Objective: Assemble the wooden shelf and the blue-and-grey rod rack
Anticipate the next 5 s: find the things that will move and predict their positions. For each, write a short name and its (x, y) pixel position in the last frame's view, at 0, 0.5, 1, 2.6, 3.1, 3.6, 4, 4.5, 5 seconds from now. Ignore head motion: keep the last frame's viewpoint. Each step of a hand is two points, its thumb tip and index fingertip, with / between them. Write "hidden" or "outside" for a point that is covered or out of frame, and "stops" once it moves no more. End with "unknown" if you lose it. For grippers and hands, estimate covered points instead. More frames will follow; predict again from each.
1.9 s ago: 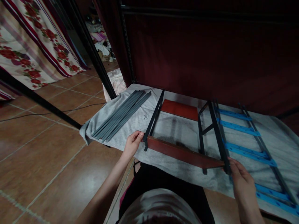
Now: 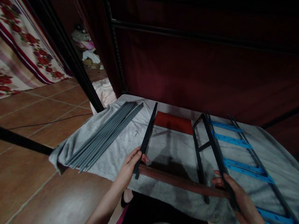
black metal shelf frame with attached wooden board: (178, 161) (178, 161) (176, 158) (171, 145) (174, 149) (173, 153) stops
left hand: (142, 153)/(145, 149) (138, 150)/(143, 148) (146, 135)/(146, 132) (147, 133)/(152, 130) (147, 134)/(152, 131) (148, 133)/(151, 132) (148, 131)/(151, 132) (148, 131)/(150, 132) (147, 133)/(151, 133)
right hand: (225, 175)/(216, 173) (227, 171)/(216, 170) (214, 129)/(213, 127) unknown

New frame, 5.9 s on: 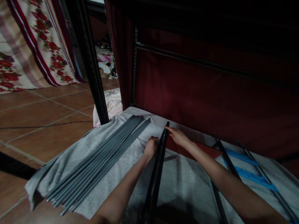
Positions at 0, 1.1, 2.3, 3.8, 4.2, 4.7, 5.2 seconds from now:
red-brown wooden shelf board: (191, 149) (185, 150) stops
left hand: (155, 143)/(160, 140) (158, 144)/(161, 144) (158, 145)/(161, 145) stops

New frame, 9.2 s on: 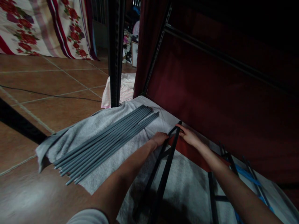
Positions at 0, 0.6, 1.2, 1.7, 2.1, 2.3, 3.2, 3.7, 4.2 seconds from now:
red-brown wooden shelf board: (192, 152) (193, 153) (197, 156) (197, 156) (196, 154) (196, 154) (197, 155) (199, 154) (200, 154)
small silver screw: hidden hidden hidden (146, 145) (163, 132) (173, 129) (174, 129) (176, 128) (177, 129)
left hand: (166, 140)/(167, 141) (165, 141)/(167, 141) (146, 143)/(149, 143) (147, 146)/(147, 146) (164, 131)/(163, 131) (170, 129)/(172, 129) (172, 129)/(174, 131) (174, 128)/(175, 130) (177, 129)/(177, 130)
right hand: (179, 134)/(175, 125) (179, 134)/(175, 125) (179, 134)/(177, 123) (180, 134)/(178, 123) (179, 133)/(178, 124) (179, 133)/(178, 124) (179, 132)/(179, 127) (179, 133)/(178, 133) (179, 135)/(179, 134)

